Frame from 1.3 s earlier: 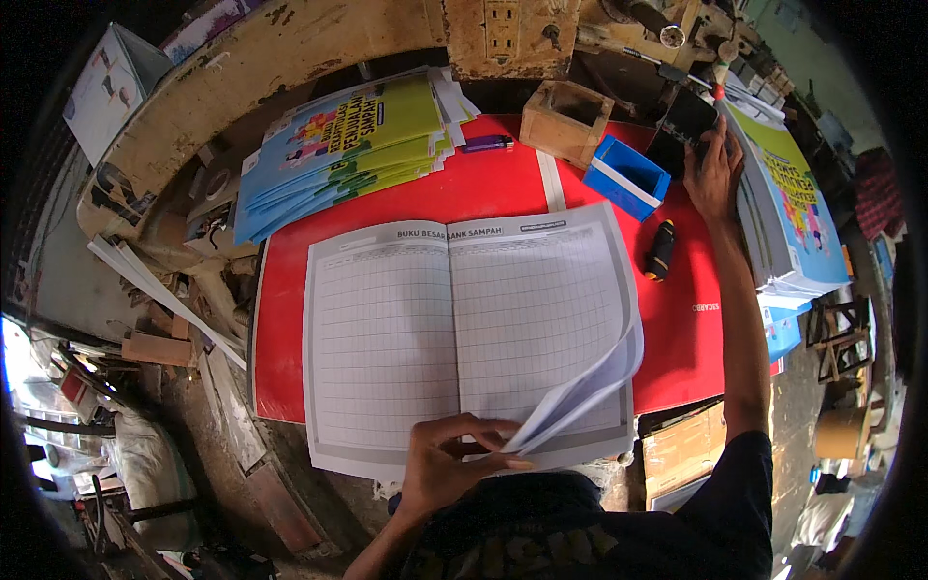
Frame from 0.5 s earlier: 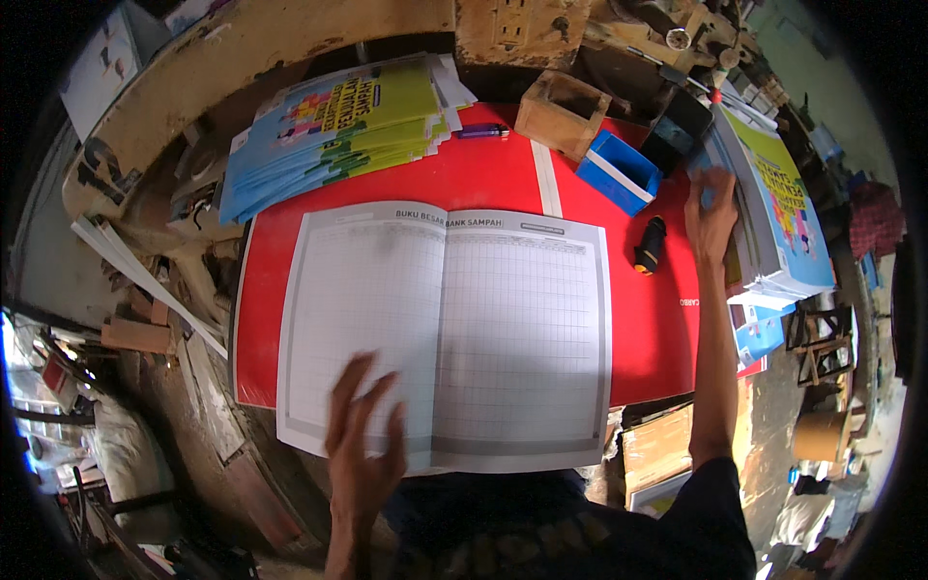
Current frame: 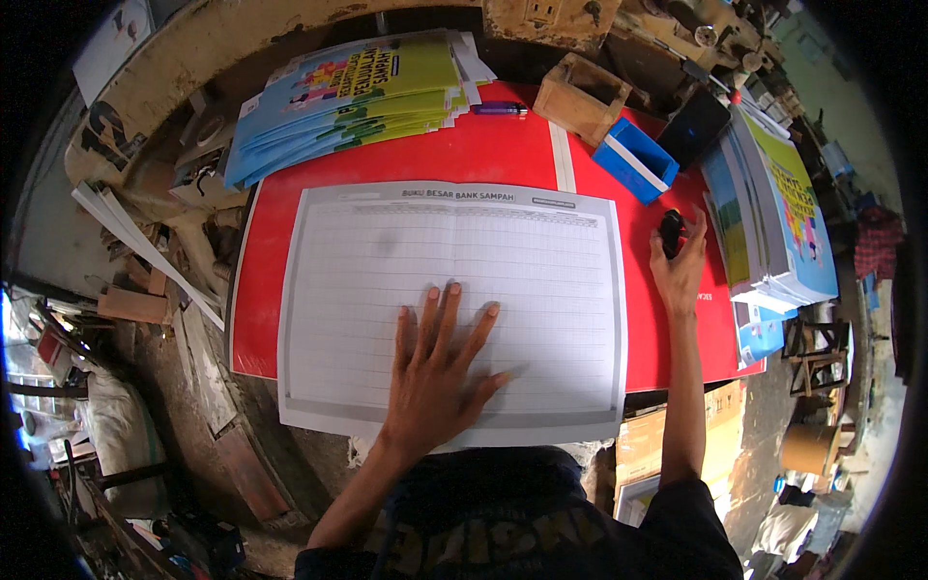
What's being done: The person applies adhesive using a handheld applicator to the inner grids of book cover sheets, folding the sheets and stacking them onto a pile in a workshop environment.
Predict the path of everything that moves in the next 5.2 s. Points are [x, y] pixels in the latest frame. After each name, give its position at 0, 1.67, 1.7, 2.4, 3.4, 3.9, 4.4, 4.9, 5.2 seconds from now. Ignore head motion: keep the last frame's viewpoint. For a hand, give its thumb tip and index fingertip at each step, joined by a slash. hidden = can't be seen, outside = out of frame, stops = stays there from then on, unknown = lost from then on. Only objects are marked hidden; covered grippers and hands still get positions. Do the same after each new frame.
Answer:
ledger booklet with green and blue cover: [451, 309] [480, 325] stops
black and yellow handheld tool: [671, 233] [549, 264] [549, 264] [546, 262] [548, 273] [549, 275] [547, 278] [544, 276] [529, 278]
left hand: [504, 383]/[492, 311] [515, 329]/[459, 223] [516, 329]/[460, 222] [514, 330]/[461, 222] [512, 332]/[484, 234] stops
right hand: [650, 230]/[695, 209] [543, 284]/[519, 250] [544, 284]/[519, 250] [535, 280]/[517, 243] [545, 291]/[514, 259] [542, 292]/[515, 259] [544, 291]/[511, 264] [539, 289]/[509, 266] [524, 291]/[494, 261]

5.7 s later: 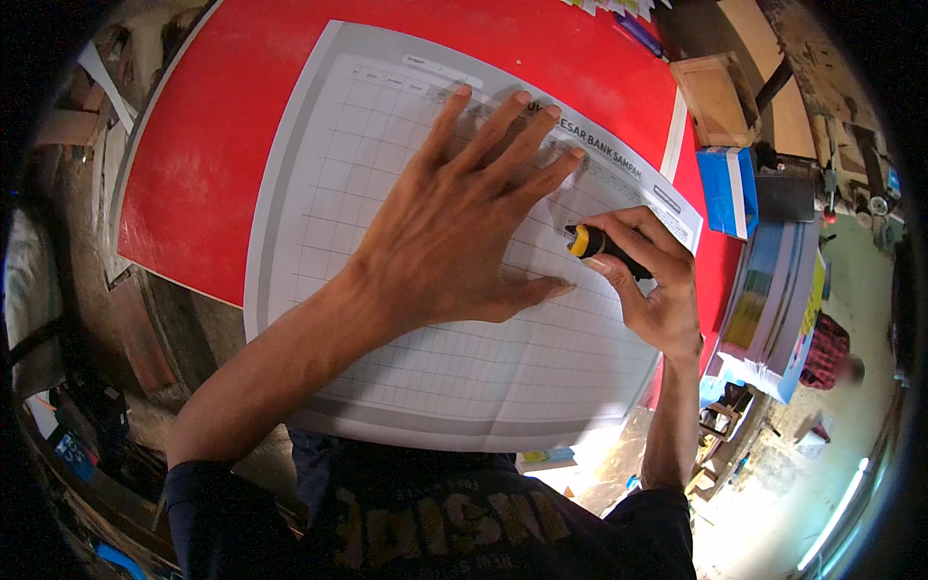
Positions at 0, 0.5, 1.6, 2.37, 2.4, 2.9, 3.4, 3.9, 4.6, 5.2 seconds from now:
black and yellow handheld tool: [606, 249] [605, 254] [607, 257] [593, 290] [592, 291] [526, 367] [705, 283] [760, 207] [754, 219] [710, 257]
left hand: [559, 287]/[570, 159] [548, 220]/[563, 160] [532, 216]/[571, 162] [525, 219]/[571, 173] [524, 219]/[571, 173] [520, 215]/[569, 166] [521, 206]/[561, 163] [519, 206]/[549, 155] [516, 180]/[557, 132] [482, 370]/[501, 283]
right hand: [591, 263]/[590, 221] [588, 265]/[587, 225] [579, 259]/[582, 222] [554, 310]/[583, 278] [549, 318]/[582, 284] [524, 357]/[534, 331] [693, 265]/[708, 268] [751, 207]/[779, 209] [745, 213]/[774, 216] [700, 251]/[725, 244]

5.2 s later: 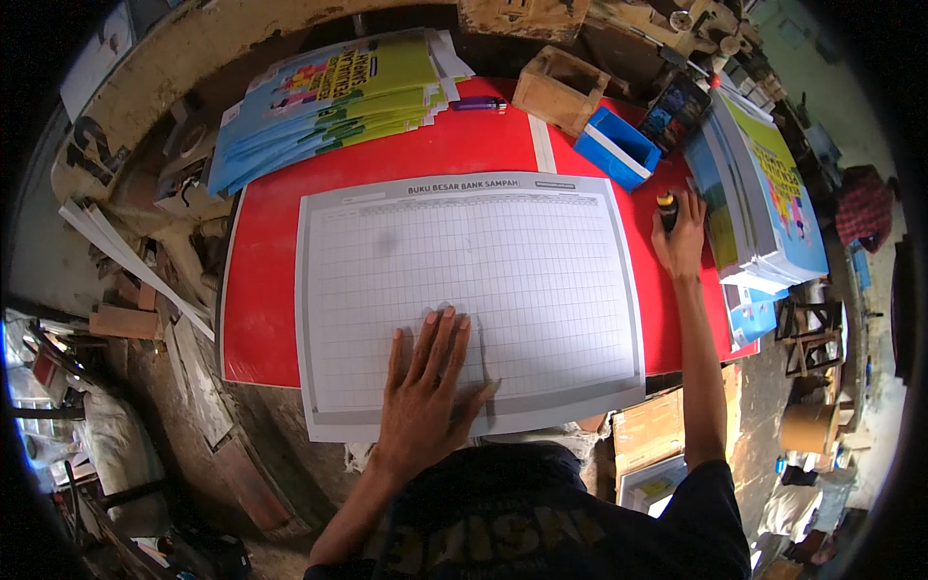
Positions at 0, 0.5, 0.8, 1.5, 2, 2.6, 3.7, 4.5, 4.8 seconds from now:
black and yellow handheld tool: [667, 212] [663, 166] [668, 163] [673, 146] [686, 208] [685, 141] [537, 331] [532, 312] [531, 311]
right hand: [657, 214]/[670, 192] [656, 171]/[664, 141] [658, 162]/[668, 142] [671, 149]/[673, 126] [660, 210]/[671, 187] [678, 147]/[683, 101] [526, 352]/[515, 311] [531, 330]/[505, 298] [528, 328]/[507, 295]

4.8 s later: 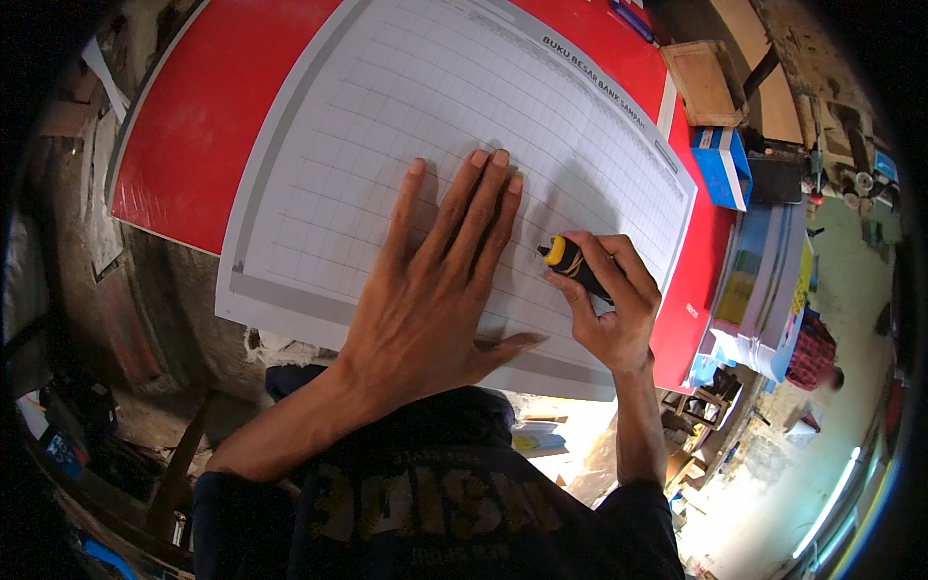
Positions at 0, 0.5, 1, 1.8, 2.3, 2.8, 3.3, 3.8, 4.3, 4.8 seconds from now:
ledger booklet with green and blue cover: [464, 196] [464, 196] [464, 196] [464, 196] [464, 196] [464, 196] [466, 194] [695, 24] [448, 222] [459, 235]
black and yellow handheld tool: [579, 267] [576, 260] [625, 247] [570, 269] [573, 270] [548, 310] [697, 298] [679, 294] [676, 287] [697, 281]
left hand: [530, 344]/[511, 184] [528, 340]/[508, 181] [530, 341]/[505, 181] [531, 341]/[502, 182] [522, 338]/[511, 182] [515, 359]/[513, 193] [425, 372]/[492, 322] unknown
right hand: [557, 279]/[567, 235] [552, 274]/[565, 227] [598, 247]/[614, 211] [550, 279]/[556, 236] [548, 280]/[559, 234] [538, 327]/[527, 297] [689, 286]/[704, 271] [673, 289]/[697, 280] [671, 276]/[694, 265] [685, 272]/[687, 257]

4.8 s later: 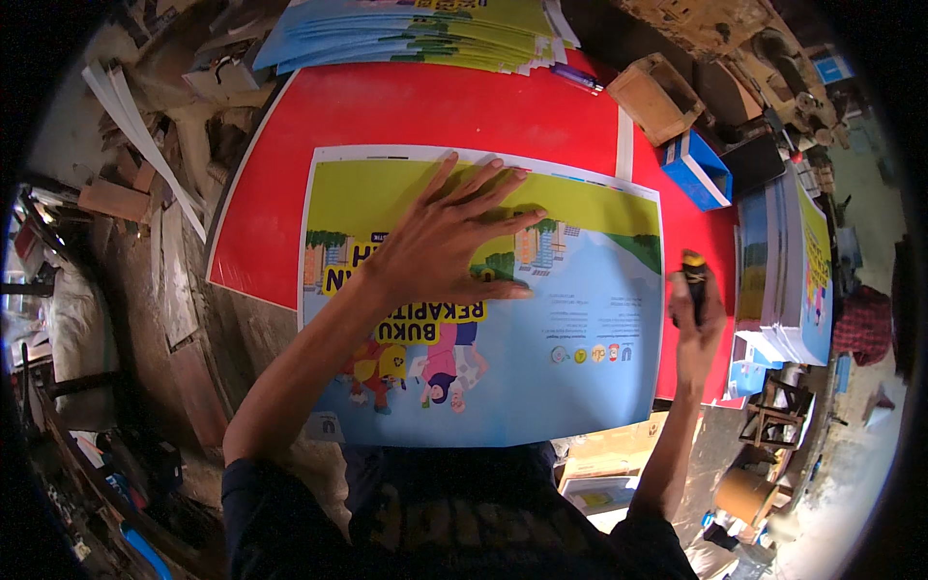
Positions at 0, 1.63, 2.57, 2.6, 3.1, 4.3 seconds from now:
black and yellow handheld tool: [695, 286] [560, 272] [575, 263] [586, 259] [609, 247] [591, 239]
left hand: [520, 299]/[538, 212] [511, 255]/[536, 227] [505, 254]/[535, 223] [503, 255]/[534, 223] [473, 274]/[534, 268] [664, 163]/[674, 157]
right hand: [679, 280]/[681, 267] [551, 291]/[539, 246] [559, 274]/[560, 234] [564, 272]/[566, 232] [590, 242]/[594, 223] [577, 237]/[580, 218]

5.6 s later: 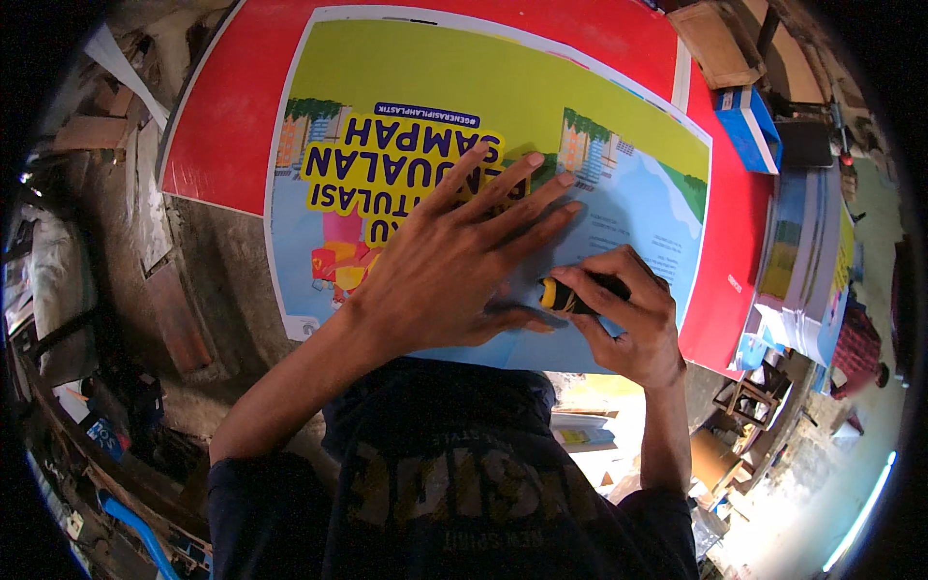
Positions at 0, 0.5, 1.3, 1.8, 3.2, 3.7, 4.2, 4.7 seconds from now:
ledger booklet with green and blue cover: [493, 191] [493, 191] [493, 191] [493, 191] [486, 199] [480, 209] [476, 207] [414, 210]
black and yellow handheld tool: [580, 296] [622, 279] [623, 272] [619, 266] [535, 273] [500, 263] [495, 260] [807, 153]
left hand: [542, 329]/[571, 210] [537, 330]/[573, 208] [437, 243]/[442, 178] [483, 303]/[522, 266] [386, 345]/[421, 323] [414, 353]/[409, 322] [418, 352]/[410, 323] [286, 344]/[326, 316]
right hand: [575, 314]/[560, 274] [588, 296]/[596, 244] [589, 291]/[607, 238] [585, 278]/[602, 227] [515, 279]/[489, 248] [495, 280]/[481, 227] [496, 269]/[483, 234] [781, 130]/[792, 148]

